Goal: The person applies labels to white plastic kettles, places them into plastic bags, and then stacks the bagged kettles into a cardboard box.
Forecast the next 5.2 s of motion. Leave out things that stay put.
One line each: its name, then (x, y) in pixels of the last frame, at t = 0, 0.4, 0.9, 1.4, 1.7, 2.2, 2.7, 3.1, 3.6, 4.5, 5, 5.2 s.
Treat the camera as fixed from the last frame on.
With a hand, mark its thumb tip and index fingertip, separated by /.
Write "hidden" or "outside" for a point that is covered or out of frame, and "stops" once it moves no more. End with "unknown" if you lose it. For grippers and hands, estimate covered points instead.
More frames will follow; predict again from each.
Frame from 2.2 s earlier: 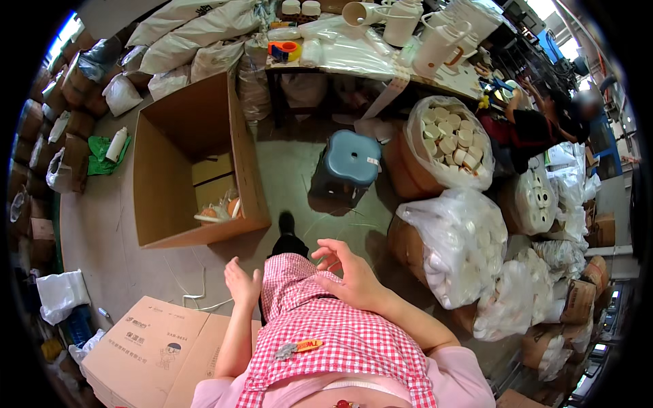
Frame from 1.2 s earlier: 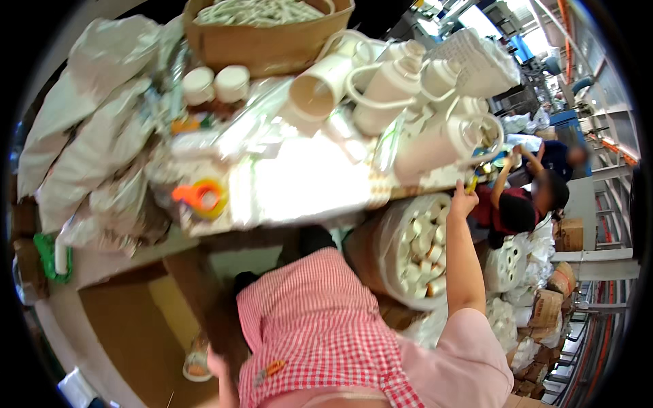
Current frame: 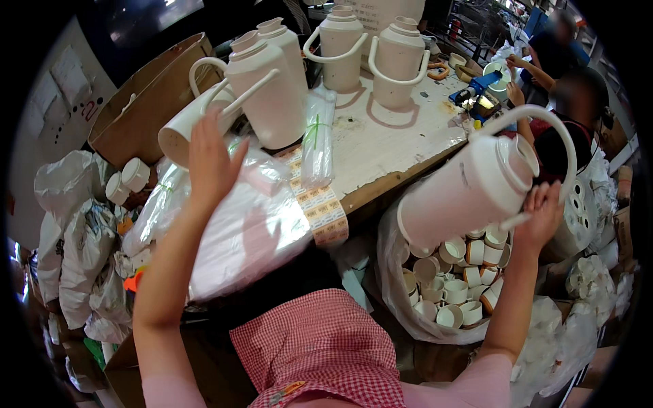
white kettle with orange handle: (464, 191) (460, 232) (450, 246) (446, 251) (447, 253) (457, 245) (316, 298) (319, 314) (254, 327) (259, 318) (252, 317) (221, 320)
white kettle body without side handle: (265, 94) (265, 96) (292, 60) (363, 76) (356, 76) stops
white cup-shaped lid: hidden hidden hidden hidden hidden hidden hidden hidden hidden (420, 273) (442, 260) (429, 269)
left hand: (243, 141)/(221, 108) (257, 98)/(246, 87) (266, 72)/(251, 67) (358, 89)/(348, 80) (335, 157)/(326, 132) (344, 215)/(343, 201) (213, 296)/(273, 292) (268, 339)/(261, 322) (227, 372)/(216, 359) (214, 344)/(184, 329) (221, 347)/(213, 333) (188, 358)/(190, 354)
right hand: (557, 181)/(547, 199) (522, 232)/(512, 247) (497, 239)/(491, 247) (499, 247)/(492, 258) (504, 249)/(495, 264) (492, 268)/(489, 268) outside outside (368, 316)/(370, 316) (427, 291)/(425, 290) (460, 261)/(453, 261) (443, 269)/(431, 261)

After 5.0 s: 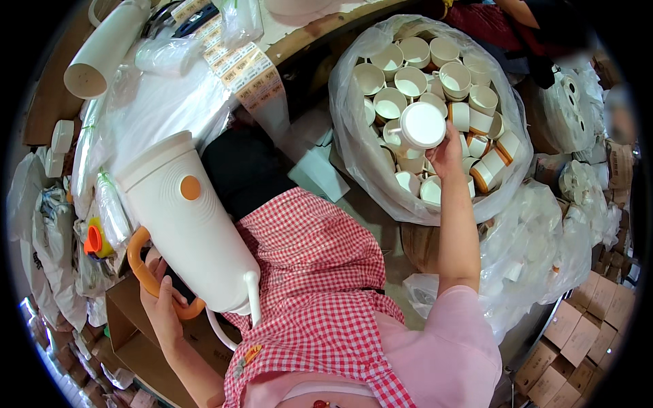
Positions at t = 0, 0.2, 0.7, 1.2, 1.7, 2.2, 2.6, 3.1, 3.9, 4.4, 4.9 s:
white kettle with orange handle: (194, 226) (162, 243) (147, 266) (161, 213) (161, 213) (161, 213) (152, 216) (164, 216) (172, 194) (213, 204) (213, 232)
white cup-shaped lid: (420, 126) (404, 134) (238, 303) (244, 287) (244, 287) (244, 287) (240, 287) (251, 284) hidden hidden hidden
barcode label: hidden hidden hidden hidden (267, 89) (269, 125) (242, 180) (177, 177) (155, 167) (165, 194) (261, 232)
barcode label strip: (245, 73) (245, 73) (245, 73) (249, 82) (232, 63) (232, 70) stops
left hand: (165, 276)/(156, 262) (142, 302)/(143, 295) (139, 319)/(144, 314) (128, 269)/(102, 257) (261, 91)/(256, 85) (261, 122)/(258, 117) (209, 196)/(191, 169) (182, 255)/(159, 245) (216, 239)/(186, 223) (195, 288)/(175, 255) (183, 154)/(177, 154)
right hand: (443, 124)/(434, 124) (420, 125)/(404, 119) (258, 287)/(228, 258) (286, 109)/(286, 101) (267, 98)/(266, 88) (305, 98)/(306, 87) (250, 176)/(248, 166) (175, 174)/(179, 163) (152, 162)/(159, 155) (260, 58)/(257, 45) (244, 151)/(247, 98)

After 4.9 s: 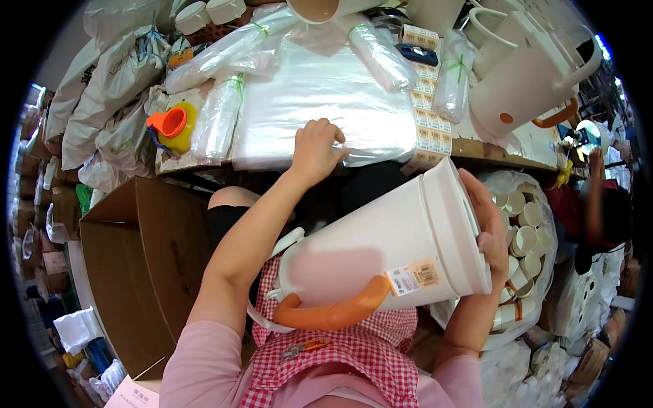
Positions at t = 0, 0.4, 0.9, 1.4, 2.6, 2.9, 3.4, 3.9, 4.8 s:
white kettle with orange handle: (377, 250) (385, 238) (371, 247) (382, 237) (300, 192) (131, 286) (153, 298) (236, 278) hidden
white cup-shaped lid: hidden hidden hidden hidden hidden hidden (167, 270) (253, 264) hidden
barcode label: (413, 277) (409, 274) (394, 280) (381, 251) (302, 120) hidden hidden hidden hidden
clear plastic bag: (326, 117) (328, 118) (307, 114) (331, 85) (295, 144) (125, 277) (164, 295) (235, 281) hidden
left hand: (346, 144)/(341, 139) (326, 100)/(318, 107) (351, 133)/(349, 141) (349, 77)/(351, 67) (289, 334)/(285, 328) (217, 319)/(211, 314) (144, 291)/(146, 281) (233, 286)/(240, 284) (193, 213)/(191, 204)
right hand: (490, 241)/(458, 175) (408, 137)/(381, 134) (353, 159)/(354, 158) (426, 141)/(423, 143) (332, 271)/(335, 242) (184, 258)/(179, 243) (203, 312)/(192, 310) (232, 341)/(230, 338) unknown

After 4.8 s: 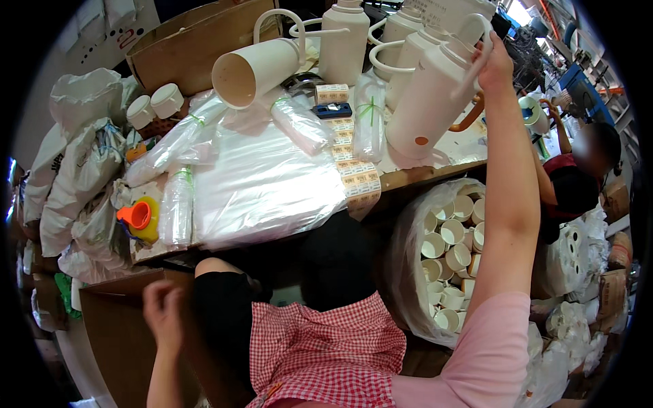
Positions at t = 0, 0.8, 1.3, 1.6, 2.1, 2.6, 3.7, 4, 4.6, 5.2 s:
white kettle with orange handle: (434, 100) (279, 276) (301, 276) (313, 271) (241, 242) (220, 271) (262, 252) stops
white cup-shaped lid: hidden hidden hidden (426, 297) (330, 309) (301, 345) (295, 342) stops
barcode label: hidden hidden hidden hidden hidden hidden hidden hidden (375, 207) (330, 268)
left hand: (173, 295)/(169, 287) (227, 265)/(238, 254) (255, 325)/(245, 287) (269, 320)/(252, 279) (212, 276)/(210, 268) (197, 295)/(196, 291) (359, 205)/(356, 201) (361, 208)/(357, 204) (362, 209)/(360, 206) (323, 269)/(320, 263)
right hand: (493, 34)/(489, 44) (310, 334)/(304, 322) (407, 300)/(415, 290) (430, 297)/(432, 289) (392, 272)/(400, 250) (326, 332)/(329, 301) (363, 209)/(363, 198) (371, 208)/(365, 203) (371, 205)/(365, 202) (338, 285)/(342, 262)

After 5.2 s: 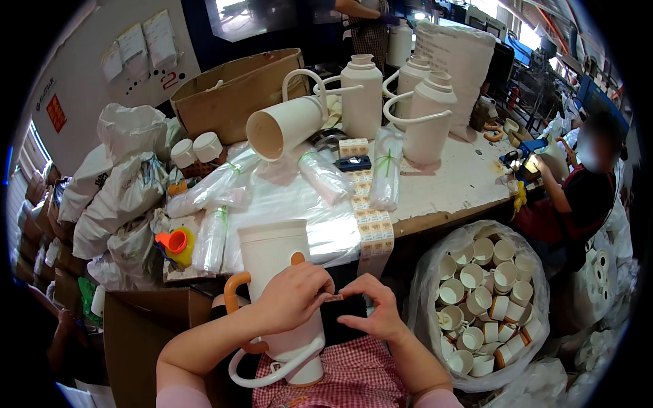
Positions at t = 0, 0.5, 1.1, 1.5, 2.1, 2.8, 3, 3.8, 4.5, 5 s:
white kettle with orange handle: (281, 286) (286, 289) (260, 282) (260, 282) (276, 280) (268, 276) (281, 280) (321, 298) (327, 301) (331, 304)
white cup-shaped lid: (304, 371) (295, 368) (282, 362) (282, 362) hidden hidden hidden hidden hidden hidden
barcode label: (335, 298) (330, 286) (274, 282) (288, 272) (284, 259) (287, 253) (301, 256) (358, 352) (348, 340) (350, 357)
clear plastic bag: hidden hidden hidden hidden hidden hidden hidden (289, 233) (288, 228) (280, 222)
left hand: (327, 298)/(325, 292) (259, 319)/(245, 305) (272, 294)/(260, 286) (261, 304)/(234, 283) (310, 329)/(287, 306) (310, 330)/(288, 308) (305, 340)/(291, 316) (294, 266)/(293, 265) (272, 215)/(281, 221) (273, 237)/(279, 246)
right hand: (342, 315)/(347, 294) (333, 282)/(337, 276) (278, 283)/(280, 272) (289, 271)/(293, 264) (285, 253)/(291, 251) (289, 250)/(298, 250) (343, 223)/(352, 227) (393, 255)/(387, 240) (312, 251)/(306, 242) (329, 244)/(330, 234)

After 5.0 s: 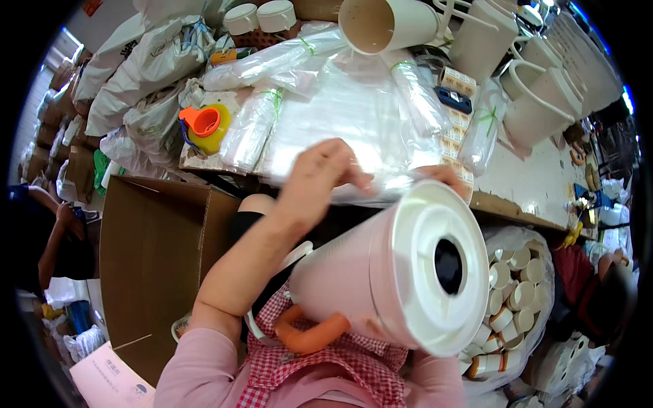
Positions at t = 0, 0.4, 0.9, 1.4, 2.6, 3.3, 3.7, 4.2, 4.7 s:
white kettle with orange handle: (388, 275) (353, 252) (341, 244) (139, 273) (169, 256) (327, 323) (302, 308) (295, 279) (295, 279)
white cup-shaped lid: hidden hidden hidden (215, 332) (247, 346) (320, 375) (294, 356) (297, 325) (297, 325)
orange lid cap: hidden hidden hidden (263, 331) (268, 354) (314, 372) (300, 362) (298, 348) (302, 340)
clear plastic bag: (357, 138) (366, 181) (308, 209) (128, 284) (157, 294) (338, 341) (322, 319) (252, 301) (252, 301)
left hand: (350, 165)/(351, 178) (289, 240)/(294, 226) (266, 333)/(272, 328) (239, 365)/(231, 359) (261, 385)/(239, 389) (290, 382)/(282, 366) (272, 348)/(264, 328) (270, 266)/(236, 244) (314, 364)/(297, 310)
right hand: (401, 185)/(405, 172) (476, 225)/(463, 224) (346, 288)/(349, 266) (202, 287)/(207, 272) (246, 311)/(239, 264) (337, 359)/(317, 339) (315, 345)/(294, 346) (344, 322)/(312, 316) (340, 323)/(311, 321)

